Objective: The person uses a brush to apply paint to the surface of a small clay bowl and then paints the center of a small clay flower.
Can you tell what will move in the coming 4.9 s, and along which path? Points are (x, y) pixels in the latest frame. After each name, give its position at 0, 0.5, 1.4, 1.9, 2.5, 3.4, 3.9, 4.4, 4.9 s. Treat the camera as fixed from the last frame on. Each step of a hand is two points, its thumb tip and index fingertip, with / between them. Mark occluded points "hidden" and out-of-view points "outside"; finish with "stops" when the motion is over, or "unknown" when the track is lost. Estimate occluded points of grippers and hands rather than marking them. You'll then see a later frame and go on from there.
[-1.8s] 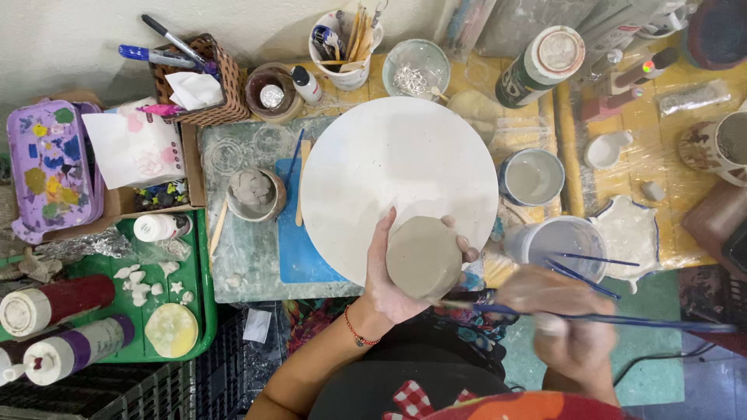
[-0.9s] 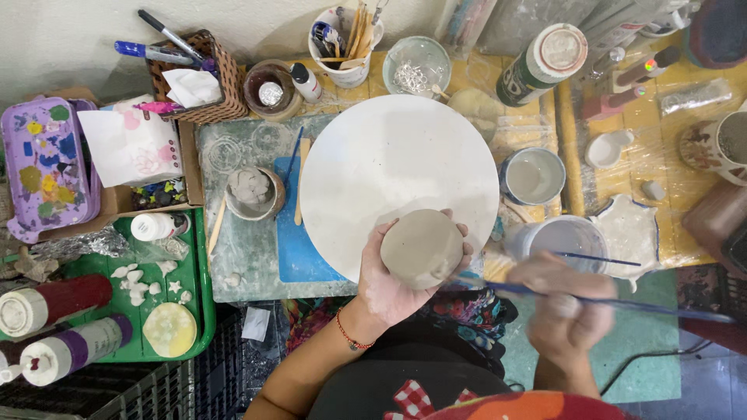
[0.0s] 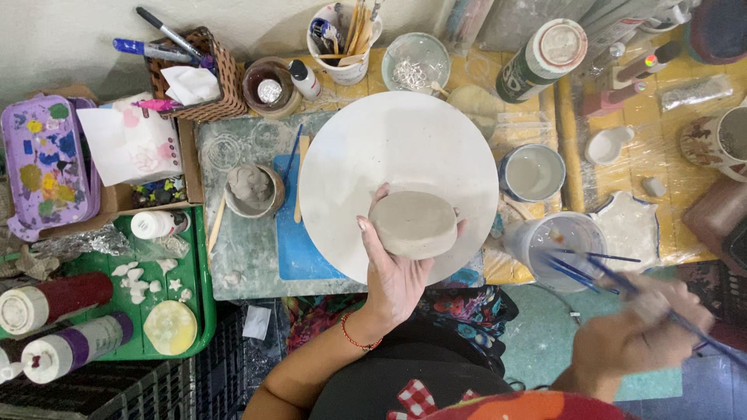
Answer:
long blue paintbrush: (648, 300) (528, 334) (540, 298) (523, 267) (552, 281) (516, 267) (542, 281) (535, 296) (547, 302)
left hand: (355, 217)/(390, 182) (353, 223)/(392, 184) (341, 220)/(374, 181) (347, 214)/(388, 183) (346, 208)/(388, 181) (359, 205)/(397, 173) (370, 212)/(395, 180) (383, 217)/(396, 183) (393, 218)/(392, 182)
right hand: (653, 295)/(645, 286) (510, 307)/(515, 307) (525, 296)/(525, 276) (519, 262)/(509, 251) (534, 268)/(524, 255) (505, 261)/(499, 252) (518, 266)/(511, 259) (513, 280)/(512, 267) (527, 284)/(523, 271)

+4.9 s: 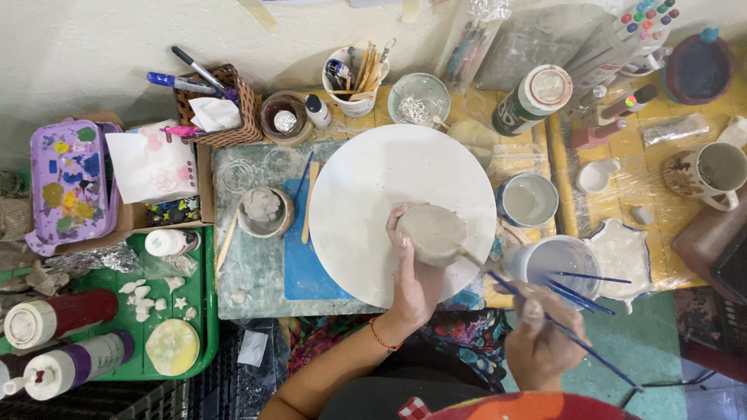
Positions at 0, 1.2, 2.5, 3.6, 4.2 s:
small gray clay bowl: (432, 234) (426, 256) (409, 250) (398, 251) (396, 248)
long blue paintbrush: (549, 320) (572, 332) (518, 329) (548, 310) (517, 314)
left hand: (404, 236)/(403, 204) (391, 228)/(435, 216) (364, 238)/(399, 211) (357, 251)/(379, 218) (354, 252)/(373, 216)
right hand: (530, 301)/(525, 290) (545, 321)/(544, 308) (514, 321)/(511, 308) (539, 305)/(537, 295) (499, 306)/(496, 297)

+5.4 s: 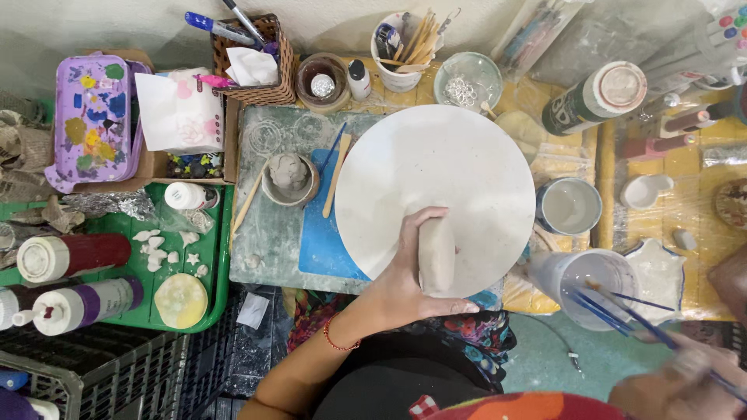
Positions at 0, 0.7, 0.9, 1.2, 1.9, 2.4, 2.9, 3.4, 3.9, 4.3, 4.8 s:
small gray clay bowl: (437, 254) (454, 279) (455, 280) (455, 283) (453, 292) (453, 291) (452, 286) (448, 287) (438, 271) (444, 269) (451, 257)
long blue paintbrush: (663, 337) (590, 359) (606, 329) (615, 304) (620, 290) (617, 291) (603, 323) (580, 325) (510, 371) (508, 372) (555, 374)
left hand: (471, 314)/(443, 209) (472, 339)/(484, 242) (470, 337)/(484, 244) (465, 340)/(485, 250) (454, 349)/(482, 240) (455, 351)/(479, 240) (453, 345)/(476, 237) (442, 349)/(478, 247) (430, 332)/(470, 224) (401, 278)/(475, 228) (404, 216)/(480, 225)
right hand: (594, 315)/(590, 305) (557, 335)/(550, 320) (576, 323)/(568, 297) (561, 297)/(554, 281) (609, 290)/(598, 273) (615, 286)/(598, 277) (574, 313)/(562, 298) (546, 321)/(539, 306) (501, 365)/(508, 356) (492, 371)/(499, 351) (549, 363)/(554, 340)

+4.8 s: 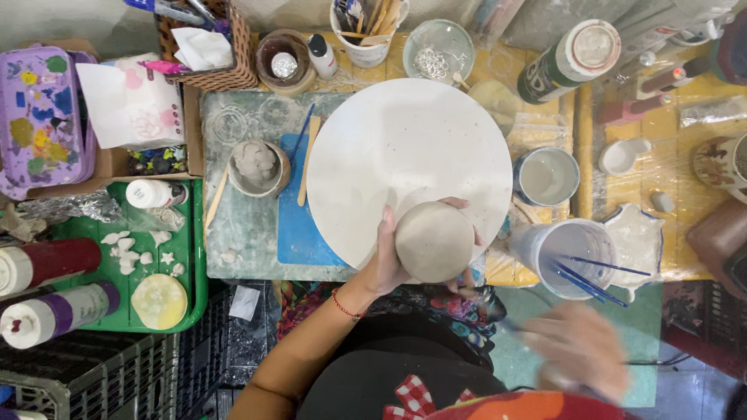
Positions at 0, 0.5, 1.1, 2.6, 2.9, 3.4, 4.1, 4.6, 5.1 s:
long blue paintbrush: (543, 352) (654, 318) (511, 324) (501, 307) (530, 327) (518, 302) (642, 311) (550, 325) (520, 321)
left hand: (382, 202)/(463, 205) (399, 194)/(467, 200) (400, 203)/(469, 207) (395, 199)/(471, 208) (392, 195)/(469, 206) (393, 194)/(469, 205) (394, 200)/(469, 200) (402, 201)/(471, 203) (403, 203)/(468, 201)
right hand: (537, 342)/(540, 319) (645, 312)/(628, 302) (486, 305)/(487, 292) (482, 296)/(486, 282) (492, 301)/(500, 290) (492, 281)/(496, 271) (638, 300)/(620, 287) (532, 302)/(527, 287) (507, 308)/(509, 291)

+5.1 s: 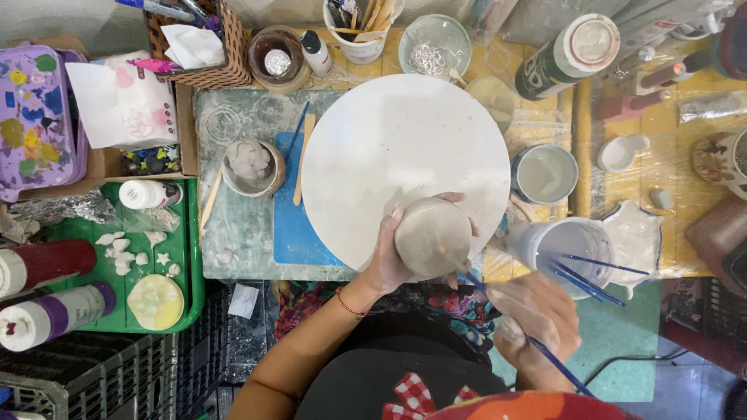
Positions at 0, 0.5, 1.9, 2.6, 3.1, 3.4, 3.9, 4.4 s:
small gray clay bowl: (432, 237) (438, 242) (431, 236) (431, 234) (424, 226) (388, 229) (314, 234) (245, 254)
long blue paintbrush: (516, 322) (481, 318) (471, 324) (480, 333) (539, 322) (484, 311) (447, 255) (333, 293)
left hand: (397, 202)/(464, 198) (402, 214)/(464, 202) (393, 207)/(455, 193) (395, 205)/(453, 188) (381, 201)/(442, 179) (338, 216)/(392, 182) (263, 228)/(313, 181) (186, 267)/(233, 199)
right hand: (502, 308)/(505, 291) (468, 286)/(449, 276) (467, 321)/(468, 309) (478, 329)/(475, 316) (537, 327)/(525, 316) (497, 318)/(492, 288) (429, 257)/(427, 227) (340, 297)/(329, 281)

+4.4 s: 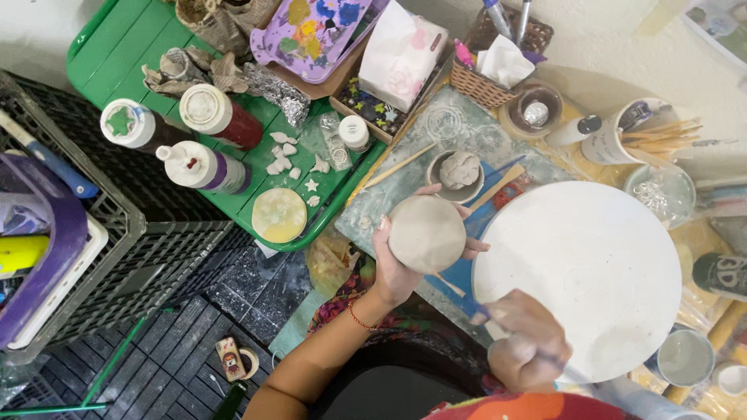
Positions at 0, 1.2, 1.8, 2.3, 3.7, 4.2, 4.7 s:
small gray clay bowl: (426, 233) (373, 230) (384, 230) (385, 237) (375, 249) (374, 251) (361, 241)
long blue paintbrush: (504, 327) (481, 297) (474, 308) (475, 306) (495, 295) (482, 296) (461, 308)
left hand: (381, 210)/(440, 182) (319, 224)/(370, 180) (337, 217)/(385, 179) (336, 226)/(390, 188) (331, 227)/(396, 203) (330, 230)/(397, 206) (312, 223)/(371, 192)
right hand: (518, 337)/(501, 313) (478, 291)/(452, 279) (469, 296)/(458, 285) (460, 292)/(455, 286) (476, 280)/(461, 272) (473, 286)/(458, 275) (453, 300)/(449, 292)

